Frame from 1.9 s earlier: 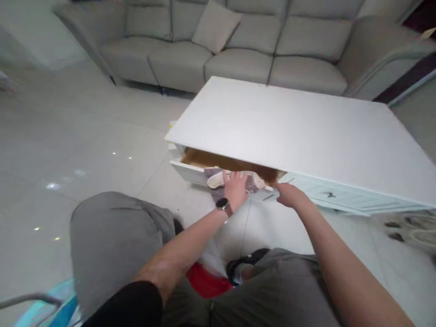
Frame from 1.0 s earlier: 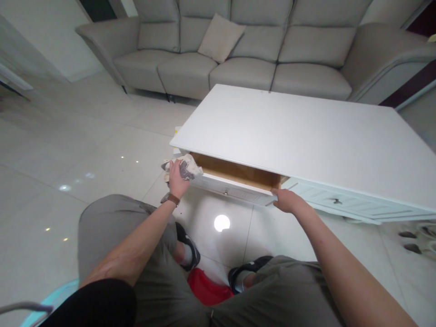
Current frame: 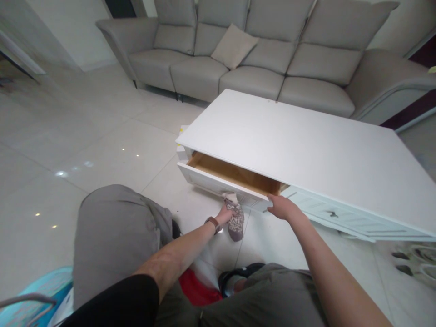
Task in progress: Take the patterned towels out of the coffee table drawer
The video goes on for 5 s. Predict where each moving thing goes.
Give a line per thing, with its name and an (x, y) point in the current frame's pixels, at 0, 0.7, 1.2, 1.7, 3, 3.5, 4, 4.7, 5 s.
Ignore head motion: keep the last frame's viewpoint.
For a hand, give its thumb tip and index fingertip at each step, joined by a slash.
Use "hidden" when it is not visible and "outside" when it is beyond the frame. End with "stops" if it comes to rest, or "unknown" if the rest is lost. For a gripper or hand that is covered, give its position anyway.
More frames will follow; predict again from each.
purple and cream patterned towel: (234, 216) (178, 177) (209, 176) (224, 182) (212, 205) (218, 207) (229, 210) (269, 213) (269, 220)
left hand: (236, 215)/(236, 207) (182, 178)/(178, 172) (220, 186)/(228, 175) (231, 194)/(240, 181) (213, 204)/(211, 198) unknown
right hand: (270, 208)/(268, 200) (268, 209)/(266, 202) (269, 207)/(267, 200) (269, 207)/(268, 201) (263, 207)/(263, 199) (255, 199)/(252, 194) (250, 207)/(247, 192) (280, 188)/(257, 191) (281, 187)/(264, 189)

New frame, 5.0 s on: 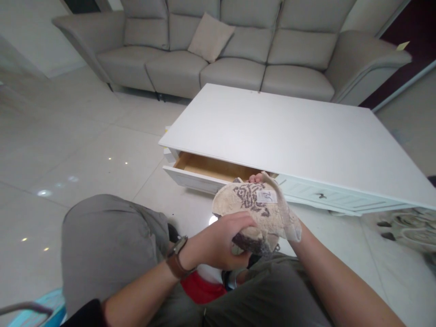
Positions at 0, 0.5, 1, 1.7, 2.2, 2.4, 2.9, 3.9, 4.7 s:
purple and cream patterned towel: (257, 211) (252, 228) (243, 228) (232, 206) (234, 193) (245, 188) (250, 182) (239, 187) (242, 189)
left hand: (249, 254)/(255, 240) (254, 218)/(252, 213) (245, 193)/(241, 186) (229, 197)/(229, 191) (231, 192)/(234, 184) (240, 197)/(245, 189) (204, 185)/(203, 179) (210, 181)/(203, 180) (214, 193)/(224, 186)
right hand: (266, 177)/(252, 181) (245, 204)/(248, 196) (236, 207)/(236, 196) (241, 186)/(241, 182) (230, 201)/(232, 184) (244, 186)/(244, 182) (256, 194)/(248, 181) (242, 195)/(236, 180) (244, 196)/(240, 181)

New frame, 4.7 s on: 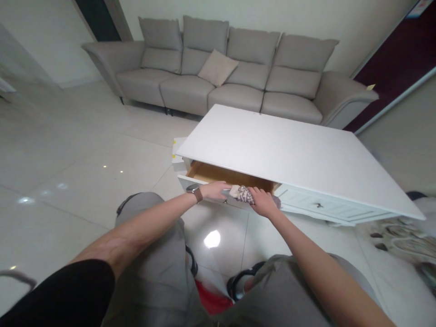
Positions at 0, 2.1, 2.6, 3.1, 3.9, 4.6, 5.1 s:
purple and cream patterned towel: (249, 195) (238, 211) (280, 200) (229, 187) (278, 200) (262, 197) (230, 188)
left hand: (227, 197)/(234, 192) (217, 189)/(214, 190) (220, 187)/(221, 185) (214, 189)/(215, 187) (206, 184)/(208, 179) (206, 184)/(209, 181) (200, 182)/(201, 182)
right hand: (252, 202)/(248, 189) (239, 209)/(241, 204) (278, 204)/(279, 195) (217, 189)/(219, 180) (267, 208)/(268, 192) (252, 198)/(250, 189) (221, 186)/(219, 180)

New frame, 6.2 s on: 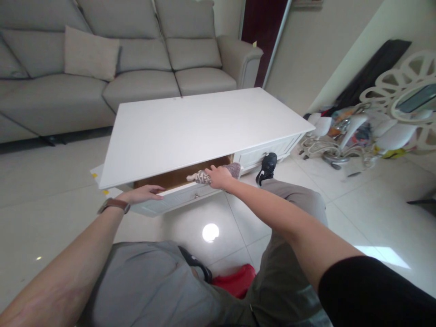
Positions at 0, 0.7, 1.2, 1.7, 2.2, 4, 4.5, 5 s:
purple and cream patterned towel: (215, 174) (232, 169) (232, 170) (231, 170) (240, 169) hidden (209, 186) (227, 163)
right hand: (212, 183)/(206, 171) (226, 180)/(222, 167) (227, 182)/(223, 167) (227, 178)/(224, 167) (241, 170)/(239, 165) unknown

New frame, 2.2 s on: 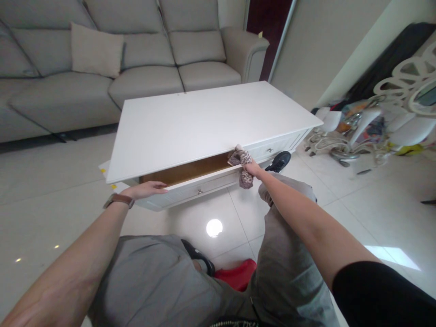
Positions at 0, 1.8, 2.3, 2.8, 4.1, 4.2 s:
purple and cream patterned towel: (243, 165) hidden (211, 182) (229, 160) (192, 180) (190, 180)
left hand: (167, 191)/(168, 187) (169, 189)/(170, 187) (168, 189)/(168, 184) (167, 188)/(168, 184) (200, 183)/(202, 169) (198, 184)/(198, 169)

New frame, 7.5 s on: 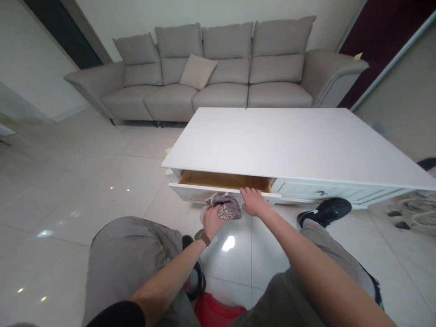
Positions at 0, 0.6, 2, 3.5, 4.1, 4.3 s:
purple and cream patterned towel: (224, 208) (224, 210) (224, 209) (181, 195) (261, 220) hidden
left hand: (225, 215)/(225, 210) (223, 217)/(226, 212) (222, 215)/(224, 211) (191, 199)/(183, 193) (256, 222)/(262, 212) unknown

